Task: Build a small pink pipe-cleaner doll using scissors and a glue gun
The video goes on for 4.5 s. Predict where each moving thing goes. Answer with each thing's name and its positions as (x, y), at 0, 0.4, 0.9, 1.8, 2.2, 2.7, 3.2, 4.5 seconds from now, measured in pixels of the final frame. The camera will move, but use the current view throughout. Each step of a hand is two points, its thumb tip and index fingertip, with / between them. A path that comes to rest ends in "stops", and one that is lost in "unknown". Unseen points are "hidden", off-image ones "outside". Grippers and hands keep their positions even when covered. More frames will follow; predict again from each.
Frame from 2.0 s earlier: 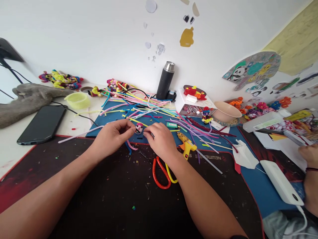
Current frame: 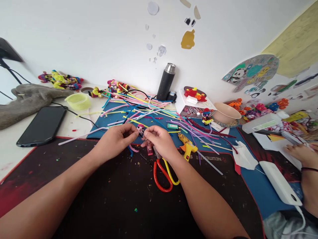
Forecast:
left hand: (141, 132)/(137, 138) (142, 133)/(138, 139) (145, 130)/(137, 141) (145, 129)/(135, 138) (145, 129)/(136, 138) (148, 137)/(142, 144) (144, 127)/(134, 134) (146, 129)/(139, 137)
right hand: (142, 131)/(144, 133) (139, 133)/(142, 134) (140, 132)/(143, 133) (139, 131)/(141, 134) (140, 130)/(142, 133) (141, 130)/(143, 133) (139, 130)/(141, 133) (137, 137)/(139, 139)

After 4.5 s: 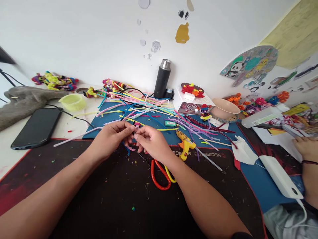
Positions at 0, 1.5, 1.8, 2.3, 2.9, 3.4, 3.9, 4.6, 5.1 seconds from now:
left hand: (141, 127)/(135, 135) (142, 128)/(137, 139) (144, 130)/(137, 141) (145, 133)/(138, 142) (145, 132)/(137, 142) (142, 129)/(136, 139) (139, 128)/(136, 127) (144, 134)/(139, 141) (142, 130)/(136, 138)
right hand: (134, 135)/(136, 137) (133, 130)/(139, 132) (135, 128)/(139, 131) (137, 126)/(141, 130) (138, 125)/(139, 130) stops

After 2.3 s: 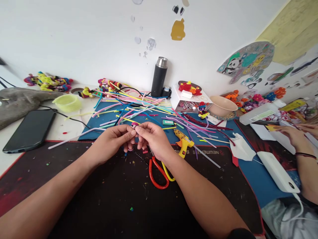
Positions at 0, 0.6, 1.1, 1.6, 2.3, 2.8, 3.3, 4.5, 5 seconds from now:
left hand: (141, 132)/(135, 142) (141, 132)/(134, 142) (138, 129)/(132, 139) (135, 128)/(133, 127) (140, 134)/(136, 141) (138, 130)/(133, 138) (137, 131)/(134, 138) (139, 132)/(134, 138) (140, 134)/(134, 140)

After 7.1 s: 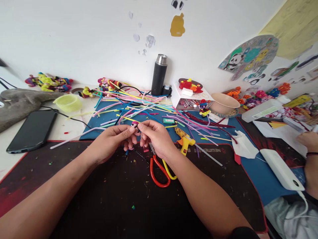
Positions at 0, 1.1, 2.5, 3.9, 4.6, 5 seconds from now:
left hand: (139, 129)/(136, 140) (141, 135)/(136, 140) (140, 133)/(135, 140) (139, 132)/(134, 137) (139, 134)/(134, 137) (138, 131)/(133, 135)

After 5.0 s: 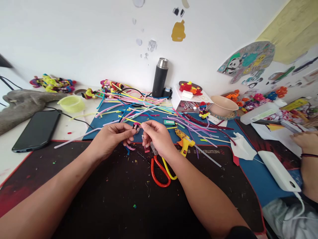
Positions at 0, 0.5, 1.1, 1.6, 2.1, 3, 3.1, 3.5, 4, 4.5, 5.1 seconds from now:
small pink pipe-cleaner doll head: (136, 127) (131, 128) (129, 128) (129, 129) (131, 127) stops
small red and silver hand tool: (147, 149) (147, 149) (143, 142) (144, 145) (147, 132) (142, 125) (142, 125) (143, 125) (143, 126) (145, 128) (146, 127)
left hand: (140, 132)/(134, 135) (137, 130)/(131, 134) (136, 132)/(130, 135) (133, 129)/(130, 134) (136, 130)/(131, 134) (139, 134)/(133, 136) (139, 134)/(133, 136) (140, 134)/(134, 136) (141, 134)/(134, 137) (137, 128)/(130, 134) (135, 126)/(129, 131)
right hand: (140, 122)/(141, 128) (140, 138)/(147, 141) (140, 142)/(144, 138) (140, 137)/(147, 135) (143, 122)/(146, 129) (136, 125)/(143, 132) (136, 125)/(144, 132) (138, 125)/(144, 131) (136, 126)/(143, 132) (142, 116)/(139, 127) (140, 120)/(145, 127)

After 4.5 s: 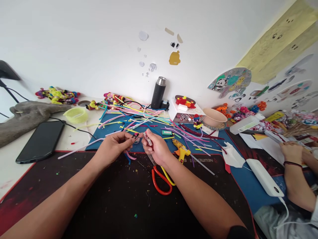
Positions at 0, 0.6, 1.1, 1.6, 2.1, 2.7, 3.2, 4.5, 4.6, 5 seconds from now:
small red and silver hand tool: (148, 139) (148, 139) (148, 146) (141, 140) stops
right hand: (145, 128)/(141, 137) (143, 132)/(146, 137) (145, 133)/(143, 146) (136, 139)/(146, 148) (137, 142)/(144, 150) (136, 146)/(143, 151) stops

